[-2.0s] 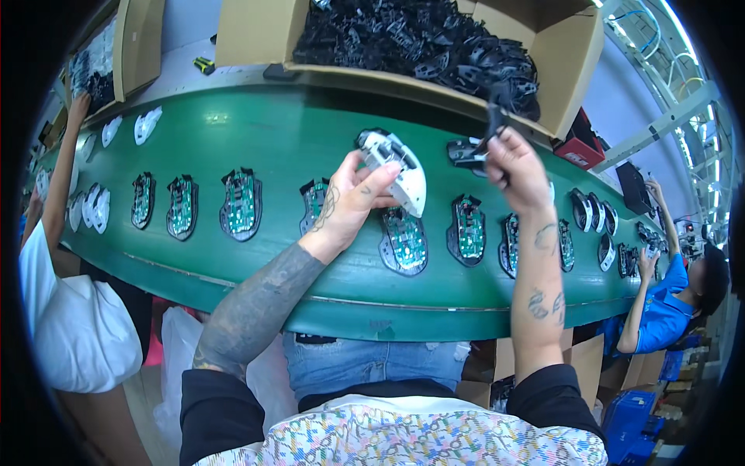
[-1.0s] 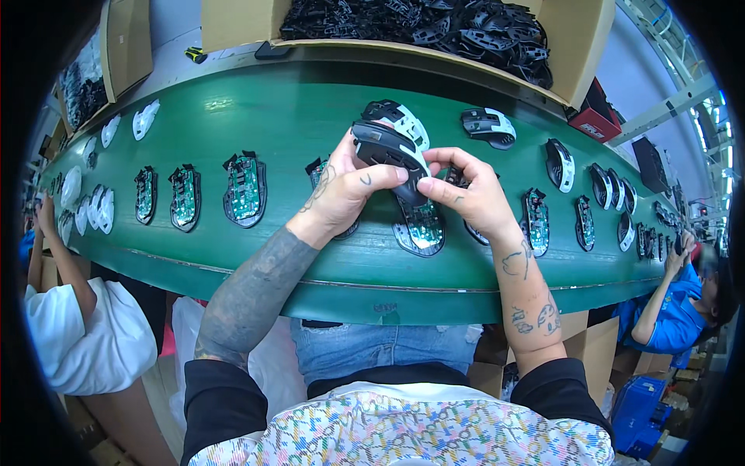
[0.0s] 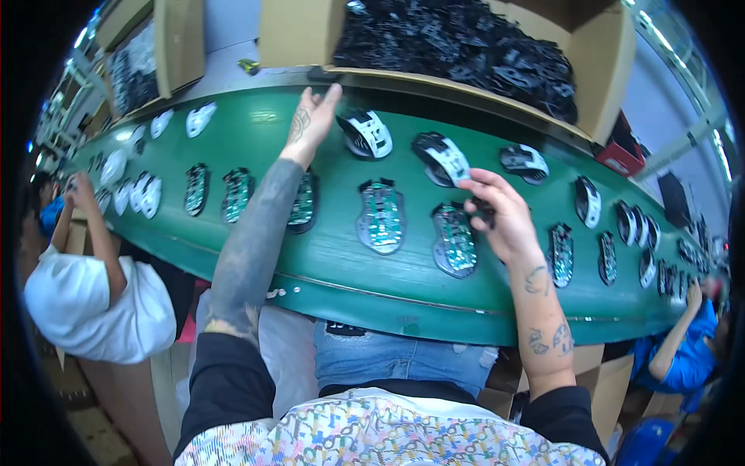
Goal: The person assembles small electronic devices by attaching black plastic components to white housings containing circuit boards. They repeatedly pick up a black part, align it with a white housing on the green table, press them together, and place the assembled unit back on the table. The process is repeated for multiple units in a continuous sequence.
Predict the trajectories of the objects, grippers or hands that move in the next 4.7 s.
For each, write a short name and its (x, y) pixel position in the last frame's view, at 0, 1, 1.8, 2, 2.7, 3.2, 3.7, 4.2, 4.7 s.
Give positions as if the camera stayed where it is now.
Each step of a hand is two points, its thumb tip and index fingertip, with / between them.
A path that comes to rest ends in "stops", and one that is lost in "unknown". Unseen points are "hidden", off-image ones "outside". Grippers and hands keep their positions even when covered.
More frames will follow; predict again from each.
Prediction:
white mouse housing: (200, 118) (210, 107) (429, 191) (419, 185) (414, 181) (419, 198) (403, 170) (405, 177) (384, 167)
black curved side panel: hidden hidden hidden hidden hidden hidden (460, 47) (488, 134) (450, 187)
small black button piece: (482, 211) (468, 192) (456, 175) (442, 171) (437, 176) (425, 198) (397, 154) (404, 166) (381, 152)
left hand: (332, 86)/(316, 95) (191, 105)/(206, 105) (426, 176)/(446, 182) (424, 178)/(437, 176) (428, 188)/(414, 152) (424, 210)/(420, 158) (395, 161)/(400, 149) (400, 181)/(401, 150) (375, 153)/(390, 143)
right hand: (476, 187)/(470, 174) (479, 176)/(463, 171) (468, 189)/(473, 180) (459, 191)/(454, 177) (437, 193)/(438, 173) (442, 175)/(440, 165) (430, 65)/(452, 59) (508, 120)/(504, 110) (444, 190)/(444, 168)

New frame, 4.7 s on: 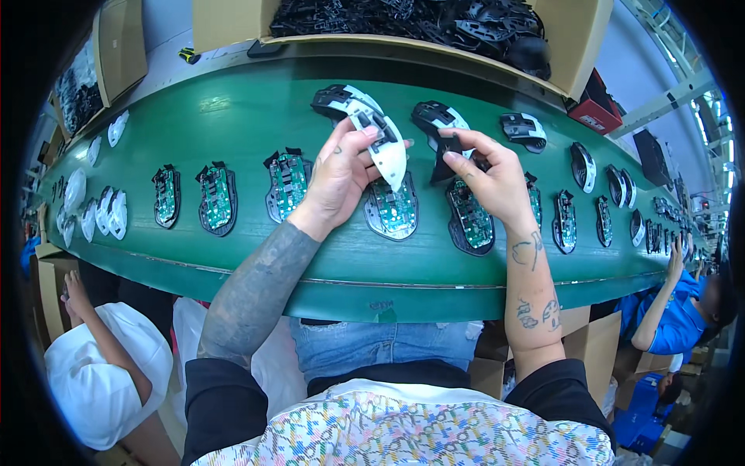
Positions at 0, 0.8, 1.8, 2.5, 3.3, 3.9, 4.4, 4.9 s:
white mouse housing: (378, 142) (393, 161) (352, 150) (362, 142) (349, 136) (262, 95) stops
white mouse housing: (118, 214) (118, 214) (118, 214) (118, 214) (118, 214) (118, 214) (119, 217) (143, 136)
black curved side panel: (446, 157) (433, 148) (367, 141) (358, 150) (347, 145) (242, 107) (242, 107) hidden
small black button piece: (375, 126) (409, 149) hidden hidden hidden hidden hidden hidden
small black button piece: hidden hidden hidden hidden hidden (406, 164) (423, 166) (401, 151)
left hand: (371, 129)/(382, 115) (397, 149)/(390, 129) (338, 126)/(351, 120) (368, 160)/(368, 127) (324, 114)/(352, 118) (198, 76)/(200, 89) (131, 183)/(111, 187) (133, 137)/(164, 112)
right hand: (448, 164)/(446, 139) (433, 177)/(431, 160) (382, 176)/(390, 159) (384, 174)/(385, 152) (377, 166)/(379, 152) (403, 171)/(394, 141) (401, 166)/(402, 159) (387, 147)/(378, 140)

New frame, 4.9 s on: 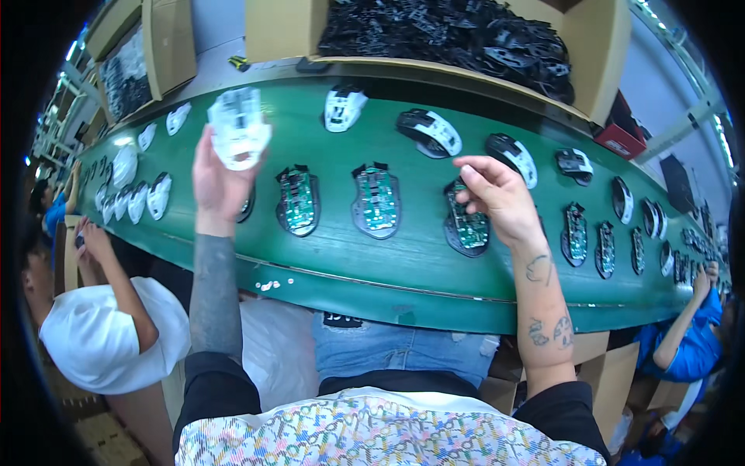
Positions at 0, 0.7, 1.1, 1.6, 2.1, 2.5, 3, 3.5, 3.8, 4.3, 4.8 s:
white mouse housing: (239, 128) (428, 180) (424, 175) (401, 159) (395, 146) (388, 148) (390, 160) (389, 169) (383, 166) (372, 155) (367, 156)
black curved side panel: hidden hidden hidden hidden (516, 52) (440, 129) (417, 159) (409, 162) (403, 160) (364, 159) (353, 162)
small black button piece: (475, 177) (453, 181) (447, 172) (410, 164) (400, 138) (400, 140) (393, 148) (401, 158) (400, 149) hidden hidden
left hand: (208, 128)/(242, 110) (426, 171)/(432, 155) (447, 209)/(418, 153) (418, 183)/(396, 143) (402, 146)/(406, 135) (391, 144)/(400, 138) (389, 149)/(400, 136) (394, 162)/(396, 144) (395, 154)/(396, 139) (382, 173)/(383, 140) (375, 182)/(379, 137)
right hand: (464, 173)/(454, 165) (451, 190)/(457, 167) (448, 185)/(443, 155) (435, 175)/(431, 153) (527, 56)/(520, 46) (454, 163)/(455, 135) (435, 186)/(435, 163) (426, 191)/(429, 167) (423, 188)/(427, 163) (395, 194)/(401, 166) (387, 198)/(397, 166)

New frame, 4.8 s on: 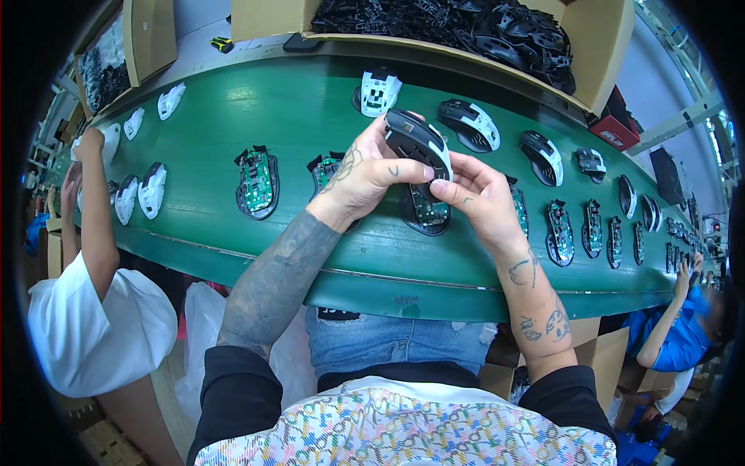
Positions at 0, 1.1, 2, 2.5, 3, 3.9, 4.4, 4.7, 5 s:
white mouse housing: (423, 143) (280, 102) stops
white mouse housing: (151, 190) (151, 190) (235, 144) (397, 113) (407, 150) (398, 130) (397, 140) stops
black curved side panel: (414, 149) (271, 113) stops
black curved side panel: hidden hidden hidden hidden hidden (494, 44) (461, 107) (448, 118) (435, 133)
small black button piece: hidden hidden (392, 34) (435, 101) (430, 143) (396, 119) (396, 130) stops
left hand: (427, 170)/(423, 123) (224, 88)/(212, 91) (195, 125)/(254, 108) (411, 116)/(405, 93) (433, 174)/(412, 133) (399, 133)/(395, 110) (400, 156)/(398, 112) (395, 142)/(397, 112) (388, 138)/(393, 115)
right hand: (434, 188)/(436, 154) (421, 180)/(426, 154) (378, 40)/(400, 30) (451, 104)/(444, 100) (438, 145)/(419, 140) (492, 48)/(497, 41) (468, 129)/(463, 116) (455, 144)/(458, 124) (437, 162)/(435, 144)

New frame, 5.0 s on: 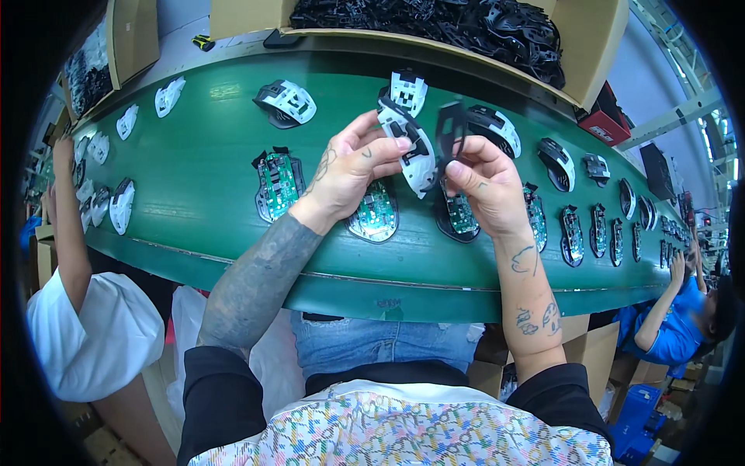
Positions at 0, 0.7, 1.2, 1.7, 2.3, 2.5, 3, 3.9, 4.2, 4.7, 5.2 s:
white mouse housing: (409, 148) (386, 132) (377, 135) (363, 129) (262, 128) (209, 151) stops
white mouse housing: (122, 206) (122, 206) (122, 206) (122, 206) (122, 206) (122, 206) (121, 201) (324, 101) (369, 135) (348, 131) (358, 122)
black curved side panel: (449, 137) (384, 139) (376, 143) (362, 137) (255, 142) hidden hidden hidden hidden hidden hidden
small black button piece: hidden hidden hidden hidden hidden hidden (397, 11) (387, 59) (396, 111) (374, 115) (353, 117)
left hand: (401, 141)/(402, 116) (389, 154)/(385, 107) (387, 156)/(381, 123) (374, 140)/(369, 116) (238, 95)/(284, 84) (183, 117)/(180, 123) (135, 203)/(117, 192) (327, 83)/(346, 76) (378, 124)/(387, 110) (375, 135)/(361, 109) (360, 133)/(354, 101)
right hand: (452, 167)/(449, 148) (410, 169)/(418, 142) (403, 166)/(401, 143) (395, 157)/(393, 135) (383, 171)/(390, 132) (393, 161)/(396, 137) (401, 17)/(398, 6) (387, 61)/(387, 44) (416, 136)/(408, 108) (394, 178)/(377, 122) (407, 127)/(414, 99)

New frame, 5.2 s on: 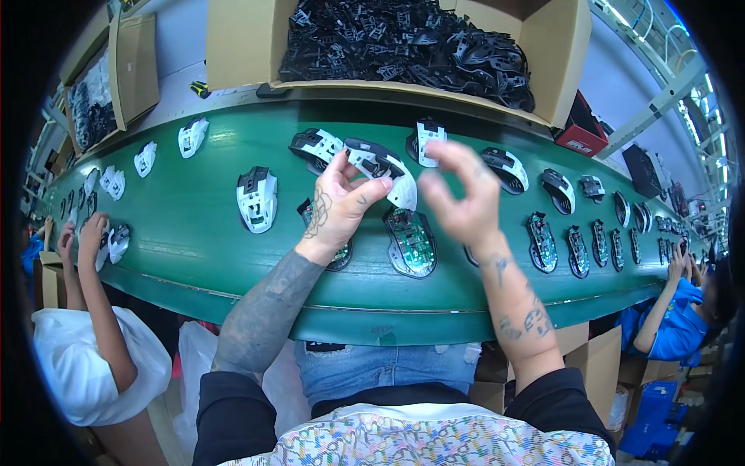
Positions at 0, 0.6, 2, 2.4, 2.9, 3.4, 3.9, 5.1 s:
white mouse housing: (383, 172) (386, 170) (360, 162) (371, 171) (365, 160) (228, 144) stops
white mouse housing: (192, 137) (192, 137) (192, 137) (192, 137) (192, 137) (194, 129) (186, 134) (368, 199)
black curved side panel: hidden (469, 75) (358, 168) (361, 178) (350, 172) hidden hidden hidden
small black button piece: hidden hidden hidden hidden hidden hidden (361, 70) (392, 187)
left hand: (387, 183)/(377, 152) (372, 162)/(382, 156) (364, 179)/(356, 152) (373, 189)/(365, 160) (310, 138)/(345, 142) (213, 121)/(206, 129) (194, 129)/(177, 126) (359, 182)/(385, 182)
right hand: (427, 177)/(432, 152) (477, 80)/(481, 73) (392, 199)/(392, 185) (395, 194)/(389, 172) (382, 201)/(381, 164) (374, 200)/(378, 179) (371, 72)/(366, 65) (399, 206)/(407, 186)

